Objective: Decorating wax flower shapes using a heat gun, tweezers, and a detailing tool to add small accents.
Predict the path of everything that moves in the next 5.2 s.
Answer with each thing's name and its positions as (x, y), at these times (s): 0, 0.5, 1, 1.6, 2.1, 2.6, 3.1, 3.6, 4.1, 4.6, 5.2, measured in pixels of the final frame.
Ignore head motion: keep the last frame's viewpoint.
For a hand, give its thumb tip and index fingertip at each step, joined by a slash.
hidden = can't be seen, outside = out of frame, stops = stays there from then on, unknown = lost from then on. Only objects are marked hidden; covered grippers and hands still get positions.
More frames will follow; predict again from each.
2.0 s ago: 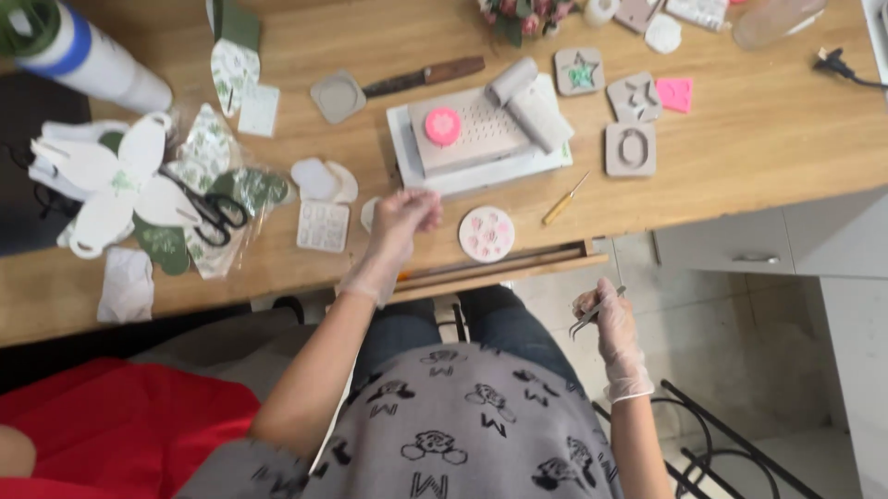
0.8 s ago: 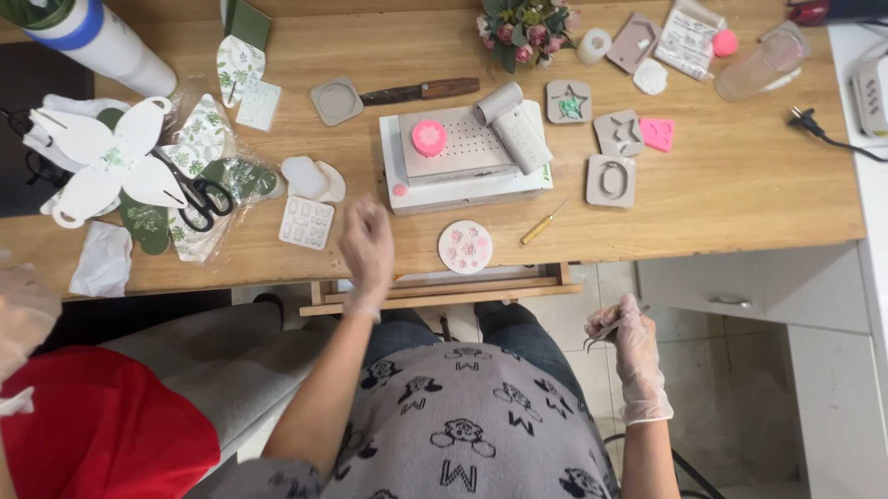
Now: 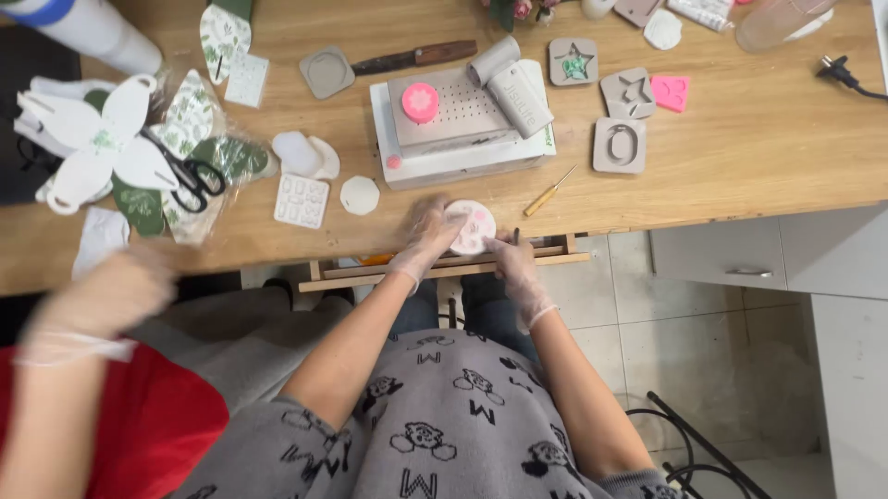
round white rose mold: (469, 226) (499, 226) (492, 217) (492, 238) (476, 239) (475, 240) (476, 240) (457, 222) (445, 208) (444, 216) (435, 206)
curved metal tweezers: (516, 238) (568, 220) (566, 217) (553, 206) (544, 204) (536, 203) (533, 201) (519, 200) (505, 200) (492, 199) (512, 169)
tiny pink wax flower: hidden (520, 208) (512, 197) (506, 207) (500, 215) (501, 219) (503, 220) (483, 208) (463, 196) (444, 184) (463, 158)
small pink wax rose: hidden (503, 199) (493, 189) (499, 211) (482, 212) (482, 212) (485, 211) (452, 193) hidden hidden hidden
left hand: (469, 215)/(456, 205) (476, 194)/(484, 196) (460, 174)/(474, 189) (490, 185)/(496, 205) (477, 186)/(482, 209) (461, 182)/(472, 210) (461, 179)/(474, 206) (437, 176)/(449, 204) (429, 169)/(438, 201) (432, 173)/(435, 199) (408, 171)/(417, 189)
right hand: (484, 241)/(490, 242) (538, 229)/(529, 209) (529, 217)/(526, 190) (520, 194)/(516, 215) (512, 204)/(497, 213) (513, 199)/(501, 217) (512, 198)/(504, 220) (503, 175)/(502, 168) (445, 194)/(454, 172) (446, 193)/(449, 176) (462, 151)/(466, 159)

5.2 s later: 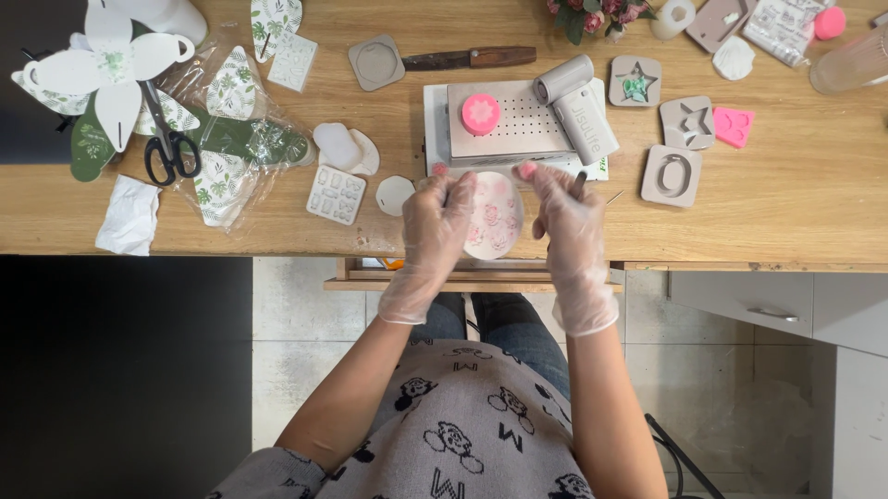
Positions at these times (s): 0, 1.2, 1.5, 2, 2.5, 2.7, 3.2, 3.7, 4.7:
round white rose mold: (487, 215) (437, 216) (411, 216) (393, 222) (396, 218) (405, 222) (472, 229) (484, 234) (484, 232)
curved metal tweezers: (577, 186) hidden hidden hidden hidden hidden hidden hidden (556, 215)
tiny pink wax flower: (526, 169) (516, 129) (506, 140) (488, 157) (471, 174) (464, 181) hidden hidden hidden
small pink wax rose: hidden hidden hidden hidden hidden hidden (476, 194) (483, 194) (496, 194)
left hand: (464, 175)/(469, 195) (411, 182)/(421, 202) (384, 189)/(394, 206) (362, 194)/(370, 212) (365, 189)/(374, 205) (372, 192)/(380, 207) (440, 173)/(463, 184) (477, 173)/(486, 201) (480, 195)/(485, 202)
right hand: (529, 162)/(525, 169) (513, 162)/(517, 128) (524, 161)/(516, 139) (473, 200)/(464, 187) (478, 192)/(469, 186) (477, 188)/(473, 174) (509, 221)/(513, 187) (497, 223)/(512, 195) (493, 204)/(502, 184)

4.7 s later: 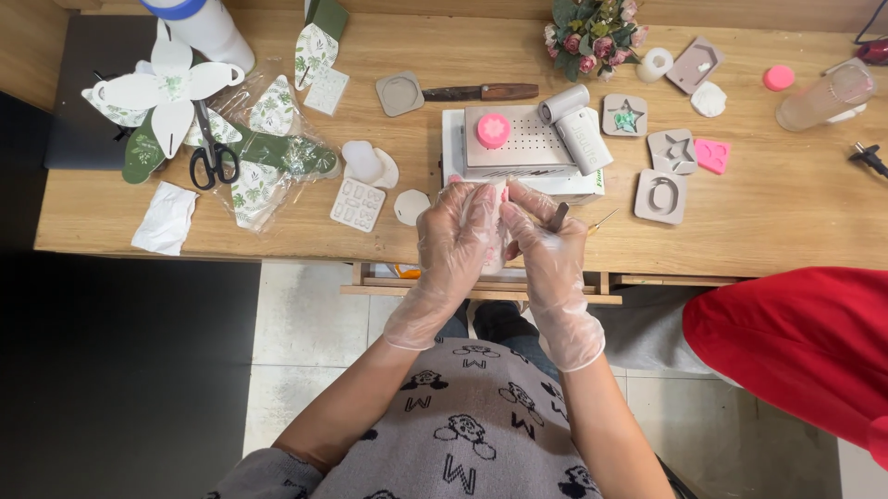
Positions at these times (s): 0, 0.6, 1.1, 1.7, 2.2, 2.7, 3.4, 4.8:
curved metal tweezers: (558, 218) (561, 208) (564, 199) (554, 200) (547, 203) (542, 203) (546, 193) (530, 183)
small pink wax rose: (505, 195) (513, 186) (506, 188) (494, 198) (491, 205) (490, 210) stops
left hand: (492, 192)/(496, 200) (486, 186)/(493, 196) (455, 193)/(459, 158) (503, 206)/(494, 169) (485, 193)/(493, 191) (494, 197)/(493, 195) (486, 198)/(494, 195) (492, 221)/(490, 209)
right hand: (502, 207)/(510, 191) (519, 191)/(516, 180) (506, 187)/(505, 201) (505, 197)/(503, 208) (500, 203)/(501, 212) (501, 205)/(500, 211) (501, 197)/(498, 208) (500, 208)/(501, 213)

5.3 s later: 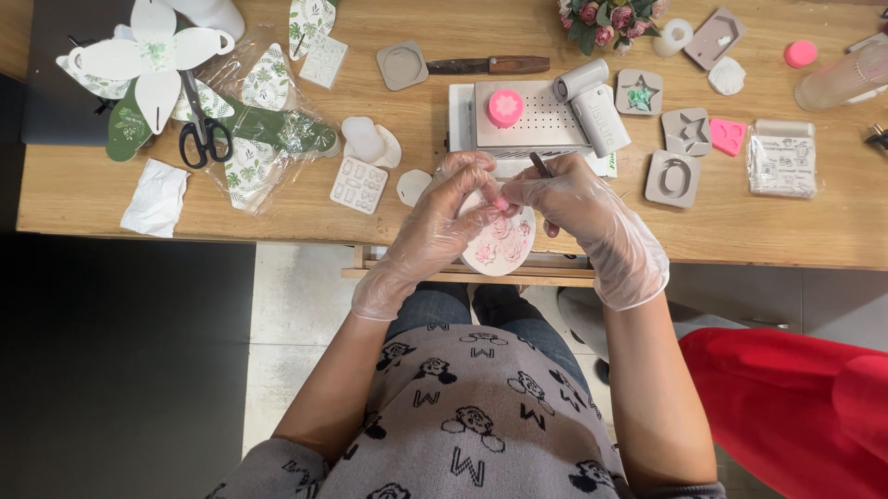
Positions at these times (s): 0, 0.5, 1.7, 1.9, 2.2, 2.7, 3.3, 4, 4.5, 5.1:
round white rose mold: (498, 233) (499, 232) (507, 216) (516, 222) (517, 223) (514, 222) (513, 222) (514, 221) (509, 209) (480, 199)
curved metal tweezers: (540, 168) (541, 167) (609, 202) (589, 189) (565, 183) (574, 186) (574, 187) (565, 175) (563, 226) (615, 206)
small pink wax rose: (501, 202) (501, 202) (500, 183) (506, 184) (508, 184) (507, 183) (507, 183) (505, 179) (504, 175) (459, 164)
left hand: (498, 211)/(496, 203) (499, 205)/(490, 198) (510, 193)/(505, 189) (517, 198)/(511, 197) (518, 198)/(513, 197) (516, 196)/(510, 194) (515, 196)/(510, 195) (516, 194)/(509, 194) (513, 186)/(506, 181) (466, 176)/(464, 171)
right hand: (506, 197)/(505, 200) (504, 192)/(508, 202) (695, 157)/(600, 196) (595, 174)/(577, 174) (583, 171)/(565, 172) (574, 174)/(559, 174) (567, 173)/(556, 175) (573, 177)/(567, 165) (525, 211)/(543, 206) (601, 203)/(585, 227)

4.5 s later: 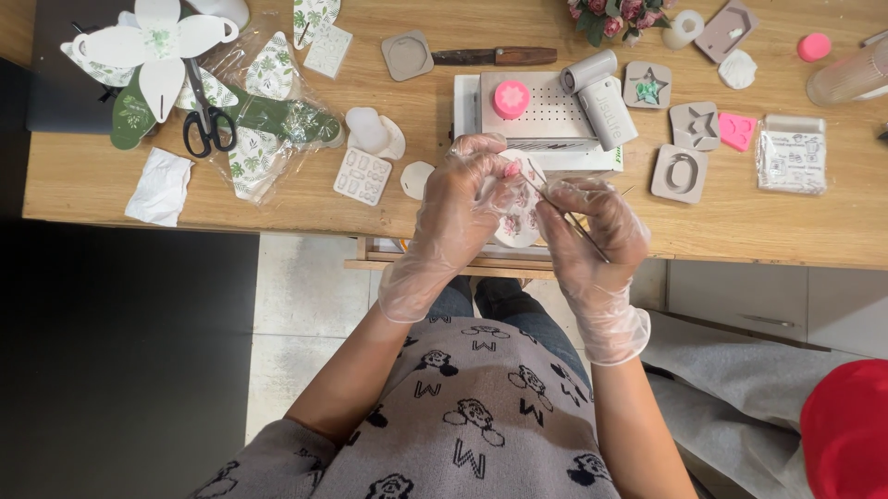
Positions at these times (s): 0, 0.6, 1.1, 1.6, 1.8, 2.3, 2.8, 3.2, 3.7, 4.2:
round white rose mold: (516, 202) (490, 190) (543, 195) (636, 218) (634, 229) (600, 250) (628, 237) (701, 179) (667, 149) (658, 152)
curved metal tweezers: (570, 220) (624, 202) (589, 208) (663, 252) (661, 261) (639, 275) (664, 273) (711, 225) (692, 164) (725, 176)
small pink wax rose: (511, 169) (465, 158) hidden hidden hidden hidden (459, 150) stops
left hand: (521, 180)/(514, 175) (472, 169)/(471, 164) (513, 174)/(516, 169) (550, 135)/(552, 139) (525, 185)/(522, 185) (435, 151)/(438, 167) (442, 128)/(442, 160) (397, 179)/(407, 204) (402, 172)/(413, 200) (460, 153)/(460, 160)
right hand: (532, 205)/(550, 200) (609, 199)/(592, 222) (559, 210)/(561, 222) (635, 244)/(632, 255) (631, 257)/(629, 266) (610, 269)/(608, 276) (638, 266)/(633, 278) (688, 213)/(679, 227) (663, 165)/(669, 169) (714, 187)/(735, 171)

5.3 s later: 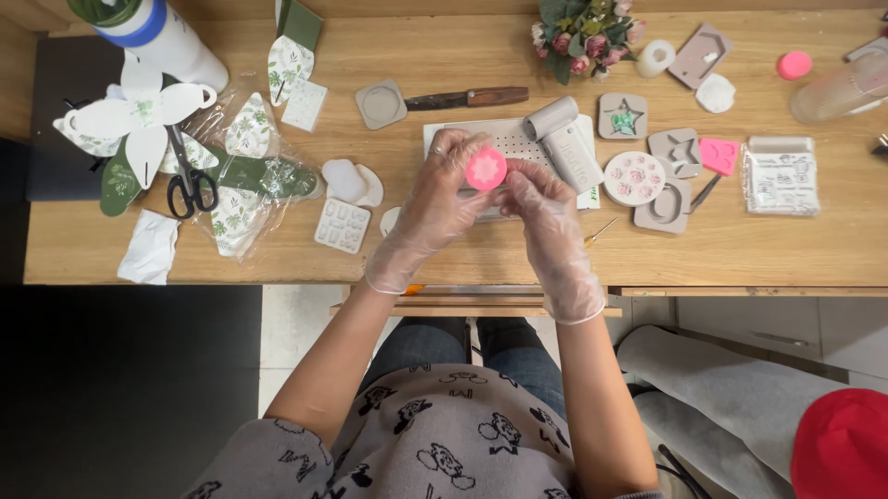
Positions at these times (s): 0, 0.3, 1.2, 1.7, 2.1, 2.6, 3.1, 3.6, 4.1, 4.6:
round pink flower mold: (486, 168) (498, 172) (503, 172) (502, 174) (496, 180) (499, 179) (493, 179) (494, 189) (497, 180) (497, 181)
left hand: (498, 188)/(493, 136) (482, 171)/(485, 132) (497, 171)/(495, 143) (485, 167)/(491, 142) (485, 167)/(491, 148) (494, 178)/(497, 153) (487, 175)/(492, 147) (492, 186)/(505, 163) (500, 188)/(493, 137) (495, 191)/(507, 155)
right hand: (512, 175)/(502, 166) (514, 178)/(511, 164) (496, 177)/(504, 154) (507, 176)/(506, 160) (516, 191)/(509, 176) (519, 193)/(512, 182) (530, 193)/(515, 186) (510, 197)/(514, 166) (512, 187)/(520, 163) (512, 187)/(515, 163)

